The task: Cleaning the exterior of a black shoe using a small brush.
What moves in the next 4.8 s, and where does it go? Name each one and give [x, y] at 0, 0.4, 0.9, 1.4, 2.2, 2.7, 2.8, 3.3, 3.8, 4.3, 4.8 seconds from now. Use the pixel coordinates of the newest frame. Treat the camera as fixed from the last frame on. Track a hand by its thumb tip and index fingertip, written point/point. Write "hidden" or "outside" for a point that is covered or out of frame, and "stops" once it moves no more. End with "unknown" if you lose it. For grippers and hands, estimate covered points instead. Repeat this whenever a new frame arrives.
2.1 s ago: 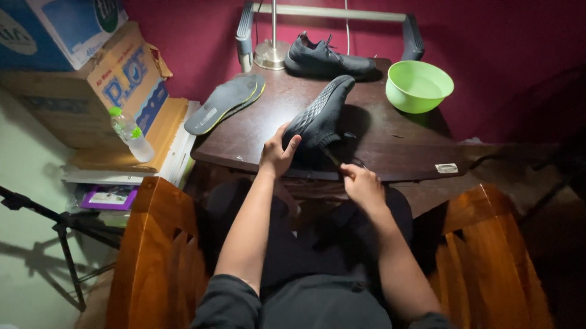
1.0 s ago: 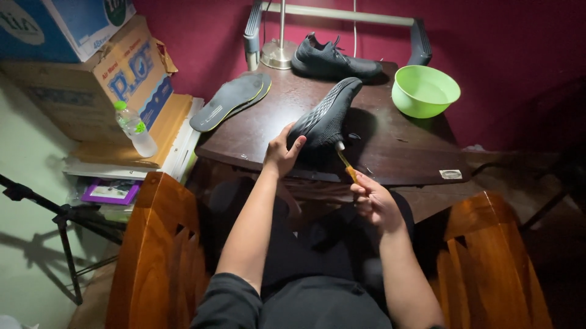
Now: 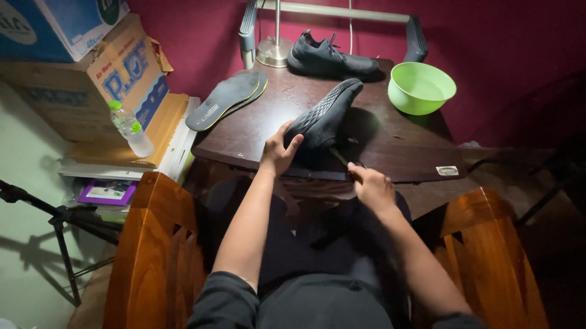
orange toothbrush: [349, 166] [344, 170] [378, 153] [347, 163] [348, 163] [351, 167] [347, 165] [361, 159] [337, 170] [345, 154] [347, 158]
right hand: [358, 181]/[348, 166] [346, 178]/[343, 166] [377, 170]/[379, 157] [353, 183]/[351, 167] [352, 174]/[345, 162] [352, 165]/[346, 160] [348, 166]/[343, 160] [365, 176]/[355, 158] [343, 175]/[336, 167] [345, 160]/[341, 149] [350, 168]/[347, 161]

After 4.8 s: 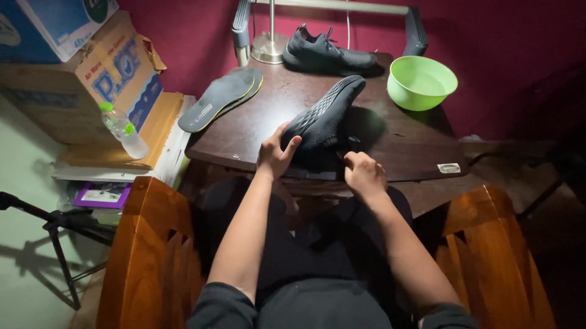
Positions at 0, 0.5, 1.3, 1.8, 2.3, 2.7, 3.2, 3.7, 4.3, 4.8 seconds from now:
black knit sneaker: [322, 118] [324, 118] [321, 115] [319, 113] [311, 111] [320, 110] [321, 110] [320, 109] [320, 111] [311, 115]
orange toothbrush: [344, 157] [346, 150] [336, 153] [330, 152] [319, 127] [338, 135] [336, 139] [330, 139] [335, 127] [322, 95]
left hand: [299, 135]/[291, 122] [299, 134]/[292, 121] [296, 132]/[289, 121] [292, 127]/[286, 119] [268, 117]/[276, 122] [273, 119]/[278, 119] [273, 120]/[279, 121] [281, 122]/[281, 123] [316, 156]/[297, 112] [315, 142]/[289, 131]
right hand: [348, 167]/[344, 160] [345, 156]/[344, 146] [333, 162]/[330, 153] [333, 160]/[328, 154] [323, 140]/[319, 132] [344, 148]/[339, 142] [342, 151]/[336, 144] [339, 145]/[336, 142] [338, 127]/[332, 117] [308, 84]/[317, 89]

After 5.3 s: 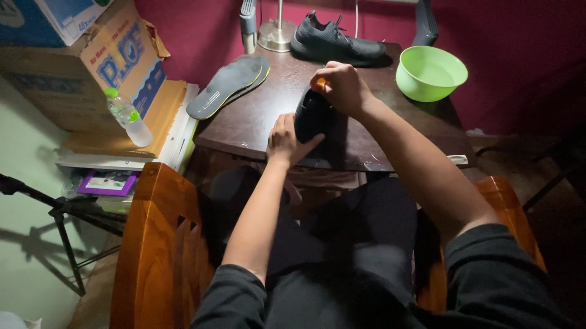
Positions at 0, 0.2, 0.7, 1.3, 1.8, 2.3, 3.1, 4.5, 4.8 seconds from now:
orange toothbrush: [322, 86] [321, 90] [320, 84] [312, 87] [328, 110] [340, 114] [349, 90] [345, 89] [338, 88]
left hand: [321, 134]/[295, 119] [319, 136]/[296, 116] [318, 135]/[294, 118] [317, 140]/[293, 121] [321, 154]/[302, 133] [345, 153]/[306, 116] [348, 157]/[307, 115] stops
right hand: [320, 87]/[313, 89] [316, 88]/[319, 88] [320, 83]/[314, 84] [306, 87]/[305, 87] [326, 108]/[327, 97] [338, 110]/[339, 107] [353, 81]/[354, 79] [344, 81]/[341, 78] [329, 90]/[327, 88]

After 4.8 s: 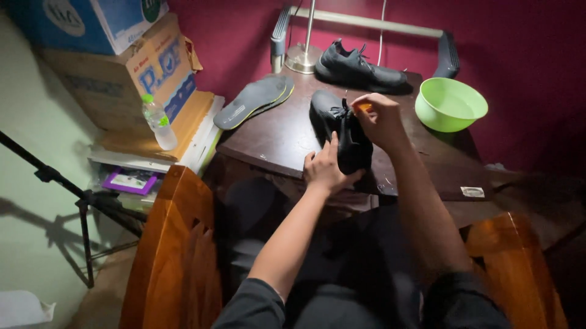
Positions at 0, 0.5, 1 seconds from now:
orange toothbrush: [362, 108] [365, 108] [366, 123]
right hand: [353, 109]/[351, 107] [367, 110]/[360, 108] [368, 125]/[361, 120]

